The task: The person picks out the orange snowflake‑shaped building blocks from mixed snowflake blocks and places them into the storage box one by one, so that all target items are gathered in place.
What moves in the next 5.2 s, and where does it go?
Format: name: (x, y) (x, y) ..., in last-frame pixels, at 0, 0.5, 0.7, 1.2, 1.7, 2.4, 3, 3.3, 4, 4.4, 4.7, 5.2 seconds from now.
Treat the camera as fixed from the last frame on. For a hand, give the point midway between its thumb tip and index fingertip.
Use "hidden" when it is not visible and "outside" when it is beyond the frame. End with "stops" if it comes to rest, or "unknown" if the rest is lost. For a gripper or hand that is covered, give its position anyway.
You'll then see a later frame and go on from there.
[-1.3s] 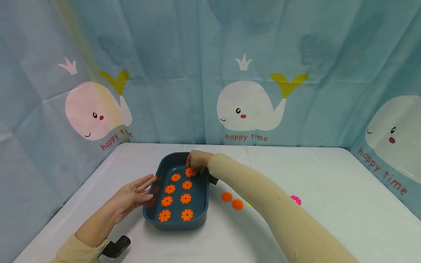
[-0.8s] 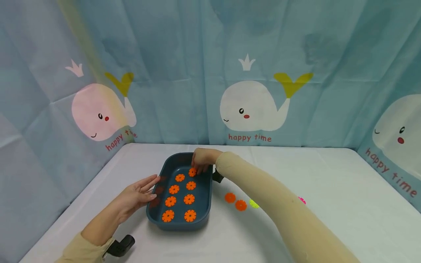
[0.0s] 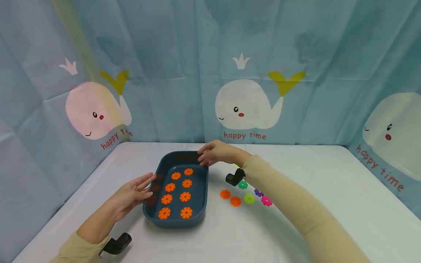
orange snowflake block: (236, 201) (236, 201) (236, 201) (236, 201) (235, 201) (235, 200) (237, 197) (235, 192) (222, 184) (209, 179) (199, 180) (192, 189)
right hand: (195, 156) (210, 166) (215, 173) (226, 193) (231, 204) (232, 203) (232, 197) (230, 191) (214, 182) (203, 176) (193, 177) (184, 187)

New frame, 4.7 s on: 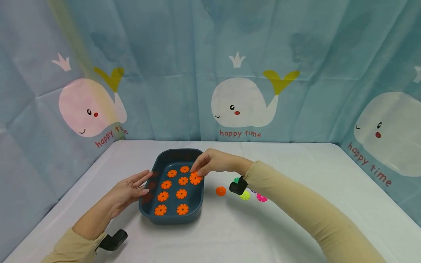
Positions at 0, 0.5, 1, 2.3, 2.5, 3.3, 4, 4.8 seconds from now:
orange snowflake block: (196, 178) (189, 187) (194, 199) (193, 203) stops
right hand: (190, 175) (180, 184) (183, 196) (190, 178) (200, 176) (217, 181) (191, 180) (168, 198)

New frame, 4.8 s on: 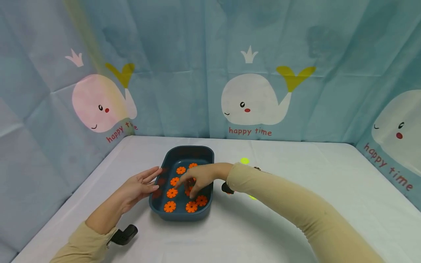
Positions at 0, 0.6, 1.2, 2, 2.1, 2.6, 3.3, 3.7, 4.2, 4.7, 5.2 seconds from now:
orange snowflake block: (230, 190) (230, 190) (230, 190) (230, 190) (230, 190) (230, 190) (231, 190) (230, 187) (230, 185) (231, 174) (221, 166)

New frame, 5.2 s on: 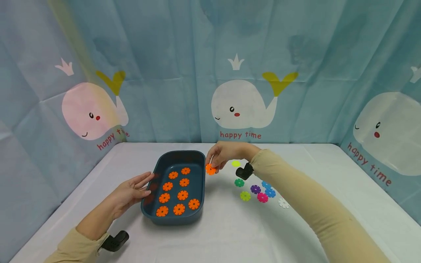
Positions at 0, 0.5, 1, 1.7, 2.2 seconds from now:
orange snowflake block: (211, 169) (194, 172) (192, 180) (195, 188) (195, 189)
right hand: (204, 168) (186, 170) (183, 179) (186, 190) (185, 182)

